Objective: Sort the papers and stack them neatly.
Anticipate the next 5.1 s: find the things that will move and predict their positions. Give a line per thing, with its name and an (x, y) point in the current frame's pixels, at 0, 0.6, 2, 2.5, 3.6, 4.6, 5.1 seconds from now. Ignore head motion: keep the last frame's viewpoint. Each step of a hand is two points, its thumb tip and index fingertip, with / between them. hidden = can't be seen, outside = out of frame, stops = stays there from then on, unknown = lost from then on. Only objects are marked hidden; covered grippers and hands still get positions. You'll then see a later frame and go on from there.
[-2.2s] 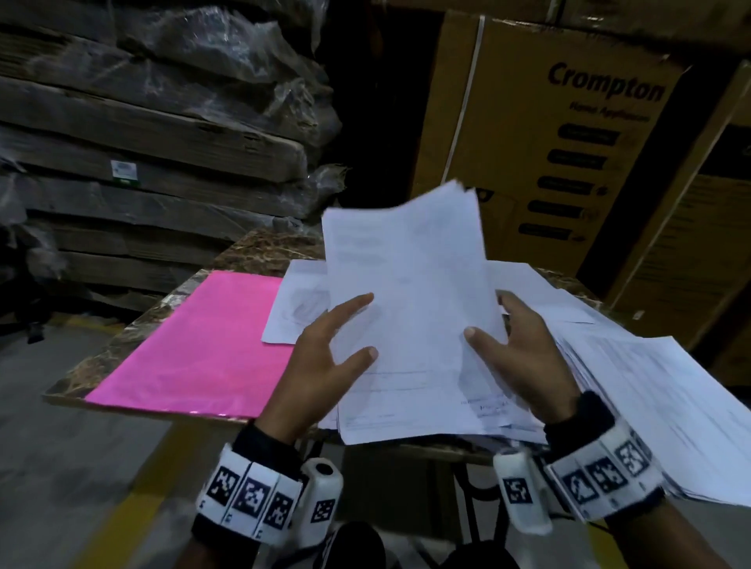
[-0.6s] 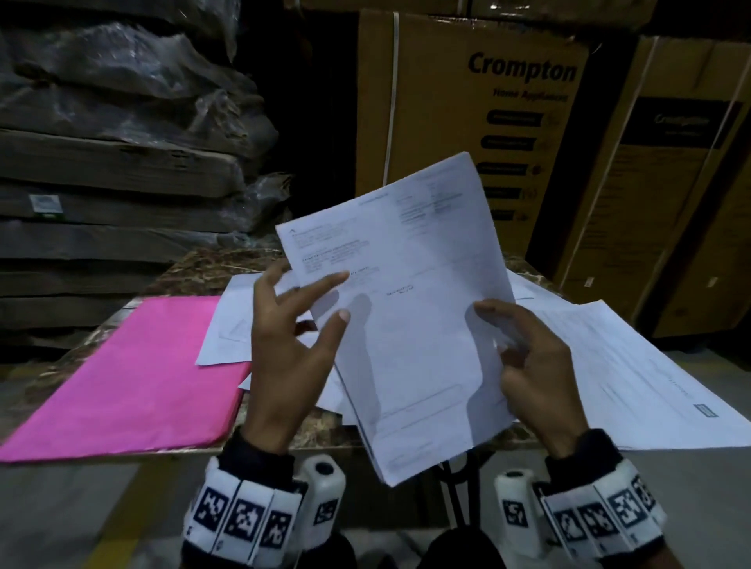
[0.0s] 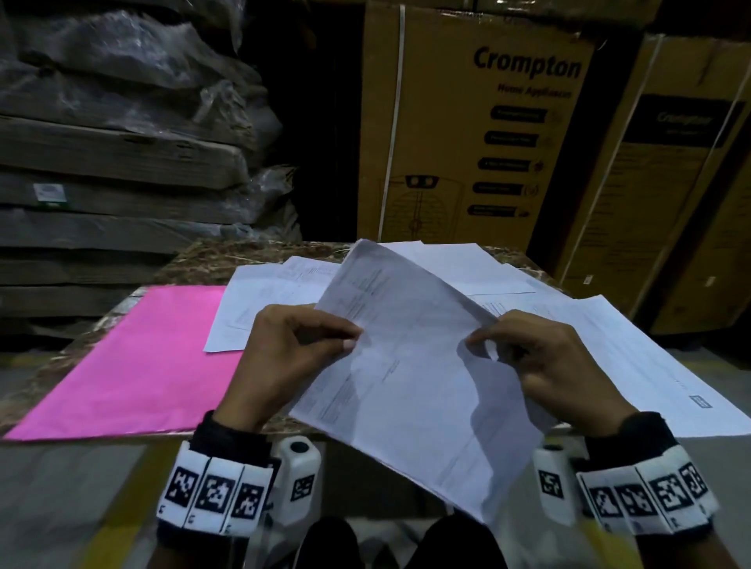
sheaf of white printed papers: (417, 375) (422, 303) (497, 363) (566, 357) (586, 369) (602, 364) (602, 364)
left hand: (350, 344)/(357, 332) (330, 319)/(325, 296) (494, 413)/(501, 378) (562, 383)/(568, 353) (604, 386)/(575, 362) (393, 434)/(397, 418) (300, 363)/(302, 344)
right hand: (513, 360)/(472, 345) (506, 330)/(503, 310) (545, 451)/(568, 413) (686, 436)/(710, 397) (706, 412)/(725, 362) (492, 443)/(499, 401) (405, 381)/(403, 344)

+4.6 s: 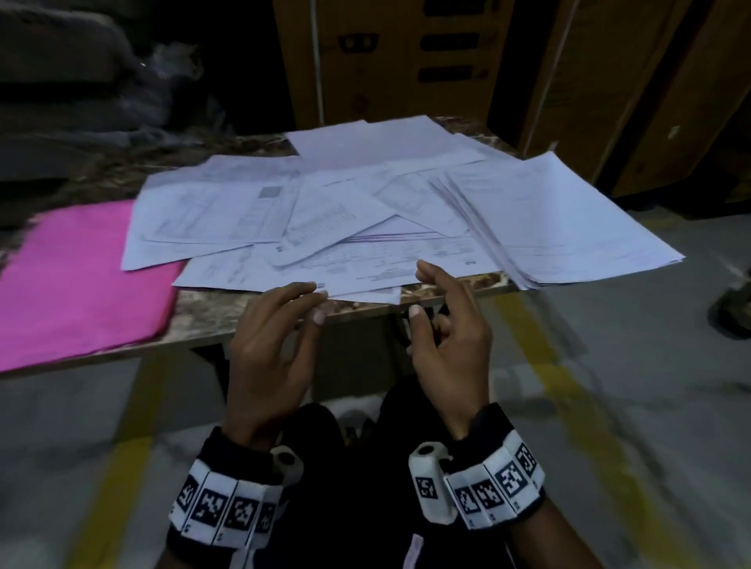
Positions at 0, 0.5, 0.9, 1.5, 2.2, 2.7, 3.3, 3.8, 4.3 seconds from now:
invoice sheet with QR code: (225, 205) (225, 205) (225, 205) (240, 233) (255, 261) (274, 250) (349, 196) (372, 179) (358, 191)
plain white sheet: (147, 229) (147, 229) (147, 229) (147, 229) (147, 229) (147, 229) (147, 229) (188, 209) (206, 226)
left hand: (314, 314)/(318, 299) (204, 260)/(205, 241) (256, 251)/(220, 215) (279, 265)/(255, 267) (292, 328)/(266, 263) (278, 298)/(279, 275) (244, 247)/(208, 215) (262, 262)/(226, 236) (250, 258)/(256, 276)
right hand: (418, 306)/(420, 265) (323, 262)/(313, 222) (323, 238)/(317, 205) (322, 242)/(324, 218) (305, 234)/(317, 225) (321, 251)/(299, 237) (387, 226)/(372, 193) (407, 223)/(396, 185) (395, 221)/(386, 187)

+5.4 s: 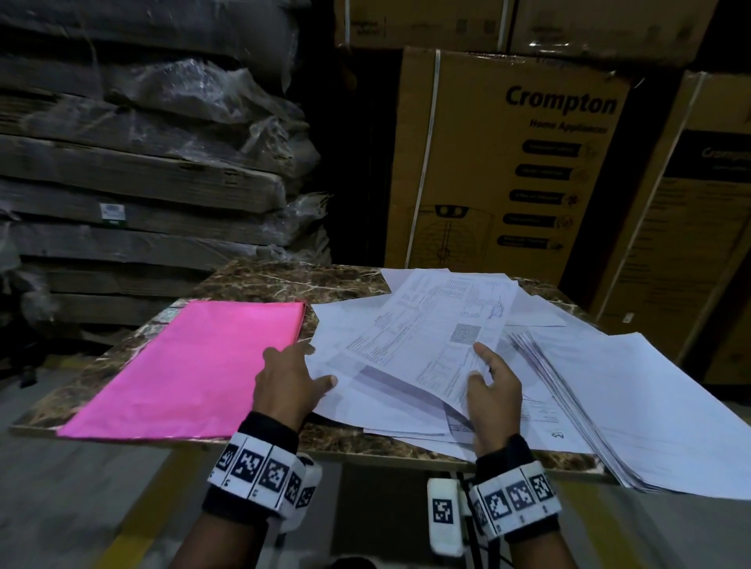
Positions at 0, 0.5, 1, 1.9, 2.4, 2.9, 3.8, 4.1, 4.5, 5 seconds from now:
invoice sheet with QR code: (434, 334) (421, 333) (398, 340) (366, 380) (287, 361) (273, 359) (271, 376) hidden hidden hidden
plain white sheet: (364, 370) (367, 404) (377, 425) hidden hidden hidden hidden hidden hidden hidden
white sheet with printed table: (412, 345) (412, 345) (412, 345) (412, 345) (412, 345) (364, 341) (314, 357) (266, 375) (254, 386) (269, 377)
left hand: (335, 377)/(310, 346) (332, 415)/(323, 376) (300, 337)/(342, 370) (329, 408)/(338, 386) (266, 367)/(256, 366) (248, 393)/(243, 369) (256, 385)/(259, 367) (241, 358)/(248, 356) (256, 403)/(255, 368) (252, 397)/(252, 372)
right hand: (479, 371)/(475, 343) (471, 374)/(465, 342) (466, 379)/(454, 353) (431, 373)/(429, 349) (404, 380)/(403, 381) (380, 410)/(375, 380) (372, 398)/(341, 381) (347, 437)/(310, 424) (359, 440)/(307, 444) (410, 383)/(397, 372)

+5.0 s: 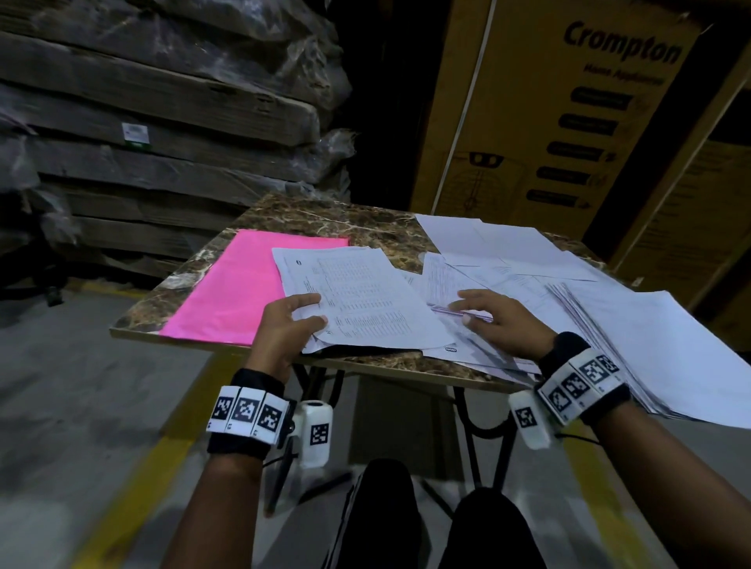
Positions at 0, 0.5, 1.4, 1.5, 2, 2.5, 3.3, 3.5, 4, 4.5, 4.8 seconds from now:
white sheet with printed table: (358, 299) (365, 294) (492, 322) (510, 291) (540, 232) (512, 234) (523, 241) (535, 241) (504, 306) (484, 340) (475, 303)
left hand: (322, 321)/(318, 298) (319, 321)/(319, 298) (409, 357)/(397, 285) (415, 339)/(387, 255) (448, 280)/(447, 254) (416, 306)/(421, 252) (433, 308)/(446, 292) (434, 308)/(445, 288) (446, 270)/(455, 257) (392, 283)/(400, 270) (362, 276)/(362, 259)
right hand: (464, 318)/(450, 308) (462, 355)/(456, 330) (504, 356)/(537, 296) (514, 338)/(562, 275) (528, 299)/(557, 257) (507, 324)/(504, 300) (513, 338)/(511, 308) (528, 338)/(524, 309) (543, 359)/(511, 335) (537, 354)/(519, 334) (532, 334)/(534, 314)

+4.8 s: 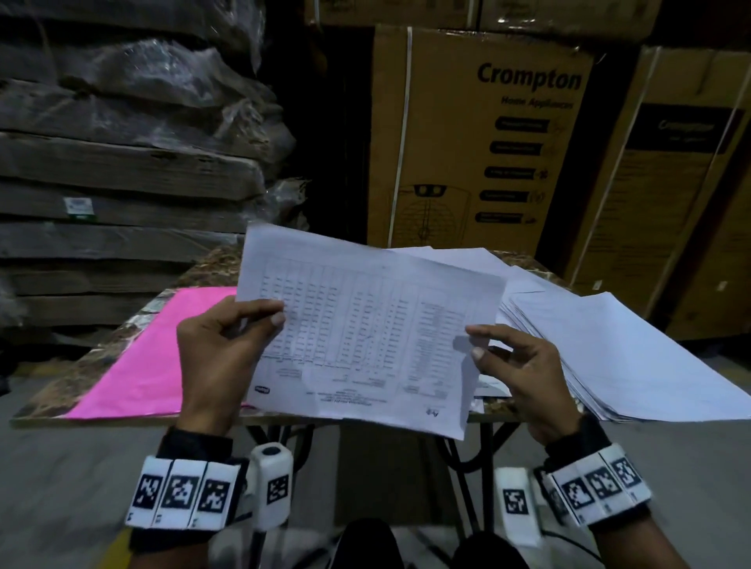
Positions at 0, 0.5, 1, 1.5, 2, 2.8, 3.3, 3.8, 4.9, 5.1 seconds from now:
white sheet with printed table: (366, 331) (407, 303) (451, 294) (456, 302) (442, 314) (564, 331) (618, 334) (629, 347) (639, 355) (639, 355)
left hand: (285, 316)/(278, 300) (341, 331)/(342, 316) (365, 343)/(350, 304) (417, 338)/(376, 287) (430, 351)/(427, 324) (524, 347)/(518, 319) (600, 343)/(572, 327) (625, 373)/(587, 338) (626, 384)/(609, 374) (594, 401)/(588, 395)
right hand: (473, 352)/(469, 332) (479, 339)/(462, 322) (495, 325)/(488, 297) (498, 354)/(495, 318) (482, 381)/(492, 339) (678, 392)/(673, 362) (731, 392)/(725, 367) outside/(743, 373) (728, 414)/(719, 382) (683, 425)/(672, 394)

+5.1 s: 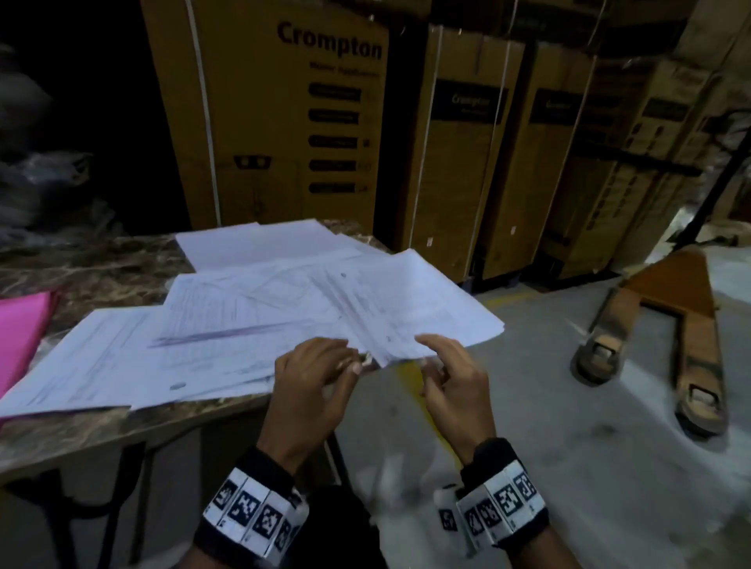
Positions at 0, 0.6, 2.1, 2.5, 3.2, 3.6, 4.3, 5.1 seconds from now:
white sheet with printed table: (223, 358) (223, 358) (185, 391) (146, 409) (96, 448) (20, 472) outside outside
white printed invoice sheet: (88, 361) (88, 361) (88, 361) (88, 361) (88, 361) (88, 361) (200, 361) (103, 399)
left hand: (357, 363)/(357, 357) (228, 420)/(220, 382) (81, 497)/(85, 466) (94, 536)/(104, 464) (41, 540)/(13, 507) outside outside outside
right hand: (428, 362)/(417, 339) (322, 383)/(306, 361) (293, 442)/(280, 433) (227, 511)/(214, 505) (247, 488)/(237, 472) (229, 475)/(216, 459) (202, 416)/(181, 407) outside

